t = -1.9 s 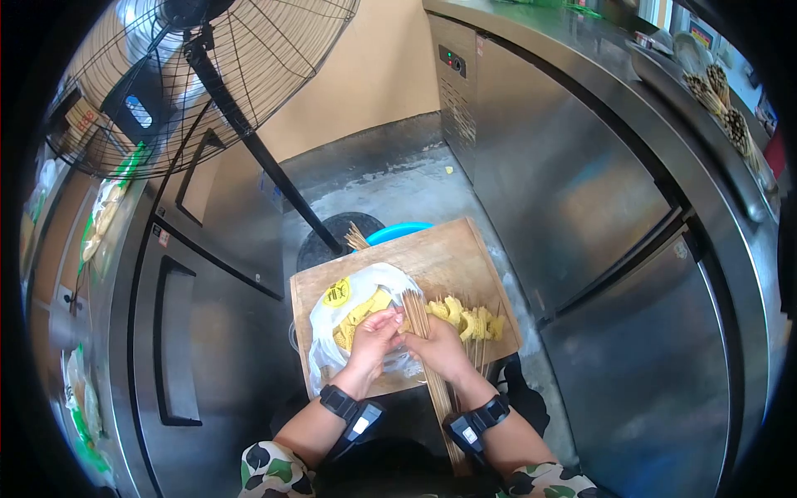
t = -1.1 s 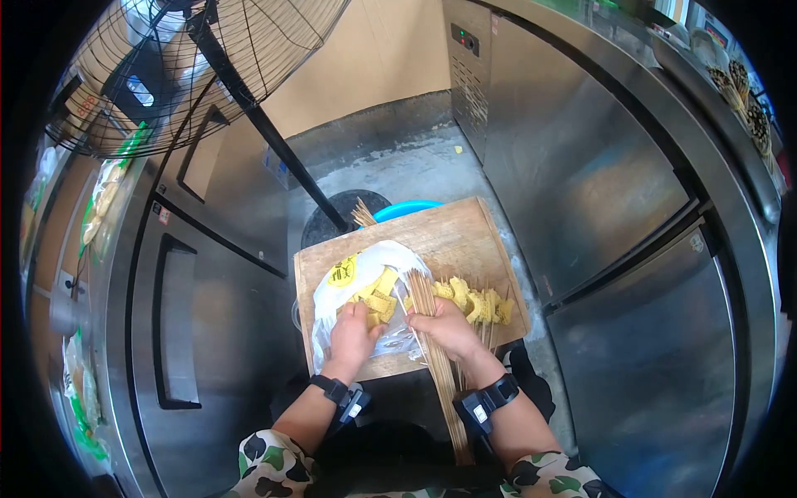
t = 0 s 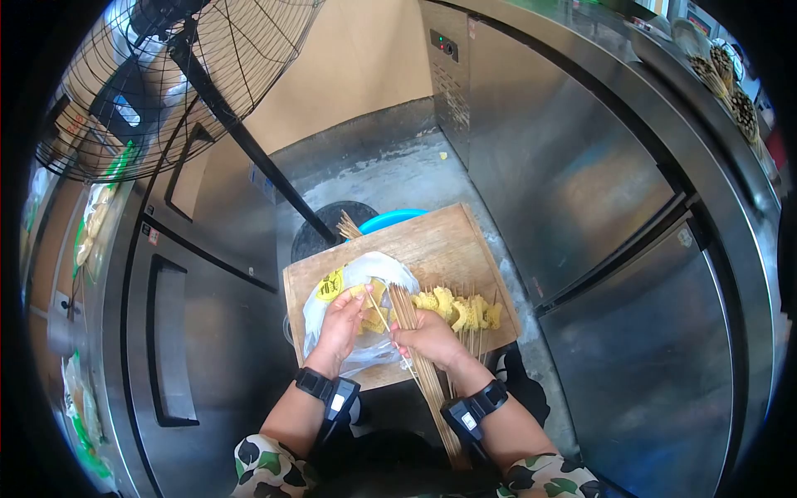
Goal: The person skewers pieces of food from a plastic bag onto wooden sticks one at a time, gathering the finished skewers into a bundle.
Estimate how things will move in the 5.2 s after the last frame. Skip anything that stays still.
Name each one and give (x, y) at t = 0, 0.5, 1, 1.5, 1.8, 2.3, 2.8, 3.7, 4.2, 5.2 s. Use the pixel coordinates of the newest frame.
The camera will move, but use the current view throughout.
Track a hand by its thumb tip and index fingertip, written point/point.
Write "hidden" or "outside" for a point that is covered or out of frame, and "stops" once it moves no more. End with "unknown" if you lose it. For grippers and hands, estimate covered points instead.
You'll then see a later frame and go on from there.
yellow food piece: (356, 293) (361, 286) (371, 290) (378, 305) (387, 317) hidden hidden hidden hidden hidden
yellow food piece: hidden hidden hidden hidden hidden hidden hidden (354, 297) (358, 305) (369, 285)
wooden stick: (390, 331) (394, 339) (397, 341) (402, 350) hidden hidden hidden hidden hidden hidden
left hand: (361, 293)/(370, 288) (360, 284)/(361, 272) (370, 296)/(369, 281) (369, 298)/(375, 295) (379, 311)/(380, 305) (365, 309)/(364, 303) (369, 320)/(367, 308) (355, 297)/(354, 290) (359, 296)/(365, 290) (372, 291)/(372, 277)

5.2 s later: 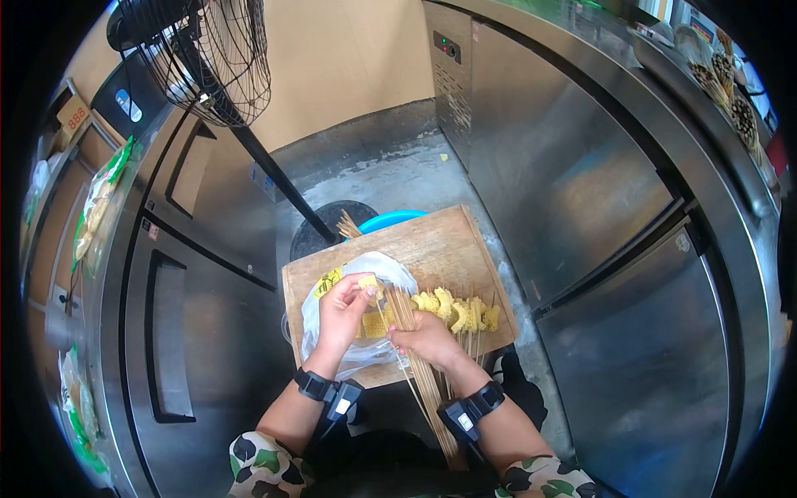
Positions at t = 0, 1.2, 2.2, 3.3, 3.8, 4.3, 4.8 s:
bundle of wooden sticks: (421, 370) (417, 367) (410, 373) (410, 364) (405, 366) stops
yellow food piece: (369, 284) (386, 322) (378, 326) hidden hidden hidden hidden
left hand: (372, 290)/(372, 276) (381, 308)/(386, 305) (370, 315)/(365, 304) (356, 300)/(357, 290) (342, 288)/(351, 296) (357, 302)/(360, 289) (355, 296)/(357, 286)

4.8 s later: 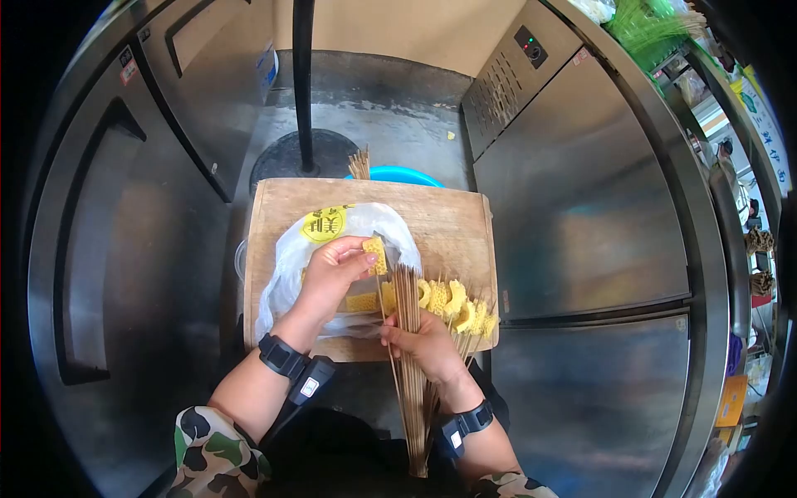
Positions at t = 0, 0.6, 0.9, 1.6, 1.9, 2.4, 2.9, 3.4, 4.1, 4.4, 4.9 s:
yellow food piece: (375, 255) (381, 271) (388, 295) (388, 300) (374, 302) (377, 303) (375, 303) (376, 299) (378, 298) hidden hidden
yellow food piece: hidden hidden hidden hidden hidden (351, 253) (355, 253) (365, 249) (370, 251) (372, 268) (384, 301)
wooden stick: (389, 339) (392, 345) (397, 358) hidden hidden hidden hidden hidden hidden hidden hidden
left hand: (373, 256)/(374, 244) (377, 258)/(381, 252) (382, 280)/(385, 277) (363, 279)/(368, 264) (356, 303)/(361, 289) (354, 261)/(358, 263) (351, 244)/(360, 254) (361, 252)/(362, 238) (371, 258)/(374, 249) (369, 256)/(372, 254) (383, 283)/(386, 283)

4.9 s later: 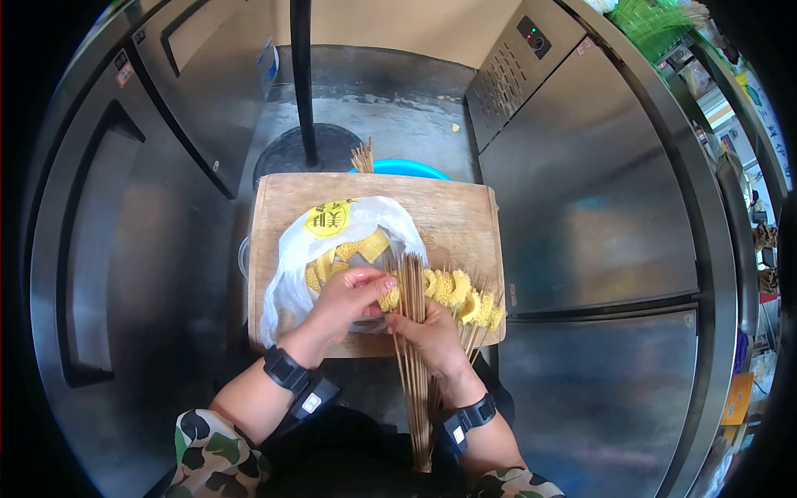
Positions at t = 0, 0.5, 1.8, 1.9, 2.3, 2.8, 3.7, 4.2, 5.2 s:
bundle of wooden sticks: (416, 359) (423, 358) (407, 363) (407, 361) (407, 361) (407, 359) (405, 340) (401, 352) (410, 363)
yellow food piece: hidden hidden hidden hidden hidden hidden (364, 267) (342, 247) (364, 245)
left hand: (388, 278)/(391, 277) (405, 284)/(409, 279) (350, 267)/(351, 273) (327, 269)/(330, 266) (313, 290)/(316, 271) (340, 293)/(346, 280) (363, 253)/(370, 257) (359, 241)/(352, 264) (361, 249)/(355, 237)
right hand: (389, 317)/(392, 311) (406, 330)/(396, 317) (379, 321)/(375, 318) (379, 321)/(375, 318) (379, 322)/(377, 318) stops

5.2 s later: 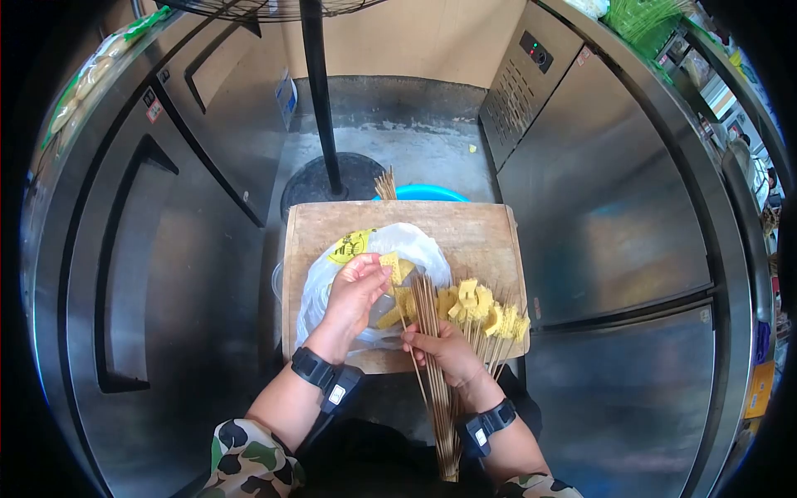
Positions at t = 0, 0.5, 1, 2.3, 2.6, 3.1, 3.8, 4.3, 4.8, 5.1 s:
bundle of wooden sticks: (436, 373) (436, 374) (436, 372) (429, 357) (424, 354) (430, 375) (431, 374) (431, 374) (439, 371) (439, 372)
yellow food piece: (390, 266) (395, 281) (406, 313) hidden hidden hidden hidden hidden hidden hidden
yellow food piece: hidden hidden hidden hidden hidden (385, 270) (394, 276) (398, 308) (415, 313) (408, 311)
wooden stick: (410, 346) (412, 350) (417, 367) hidden hidden hidden hidden hidden hidden hidden
left hand: (387, 270)/(382, 260) (392, 277)/(392, 265) (401, 299)/(403, 296) (368, 262)/(371, 261) (372, 261)/(373, 257) (387, 270)/(391, 260) (396, 286)/(395, 269) (395, 292)/(402, 290) (411, 296)/(417, 297) (385, 296)/(388, 280)
right hand: (407, 335)/(409, 333) (408, 334)/(408, 335) (409, 333)/(411, 331) (407, 333)/(402, 330) (405, 333)/(400, 331) (402, 333)/(403, 331) (404, 332)/(405, 333) (405, 332)/(407, 333) (423, 343)/(412, 339) (422, 343)/(409, 335)

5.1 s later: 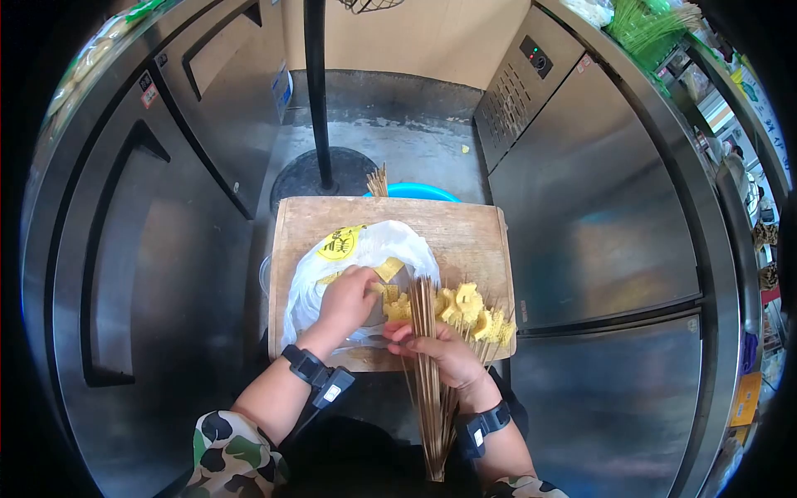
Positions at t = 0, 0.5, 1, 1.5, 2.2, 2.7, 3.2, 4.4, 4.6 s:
yellow food piece: hidden hidden hidden hidden hidden (362, 269) (372, 259) (396, 314) (399, 313)
left hand: (373, 294)/(377, 278) (385, 294)/(388, 288) (392, 296)/(394, 282) (376, 303)/(378, 287) (358, 262)/(358, 274) (357, 252)/(367, 259) (376, 262)/(376, 245) (394, 303)/(395, 297) (399, 304)/(397, 298)
right hand: (410, 343)/(398, 335) (406, 344)/(395, 337) (415, 339)/(408, 337) (421, 334)/(419, 337) (404, 333)/(404, 331) (401, 334)/(401, 334) (396, 338)/(396, 336) (399, 333)/(400, 329) (404, 333)/(402, 328)

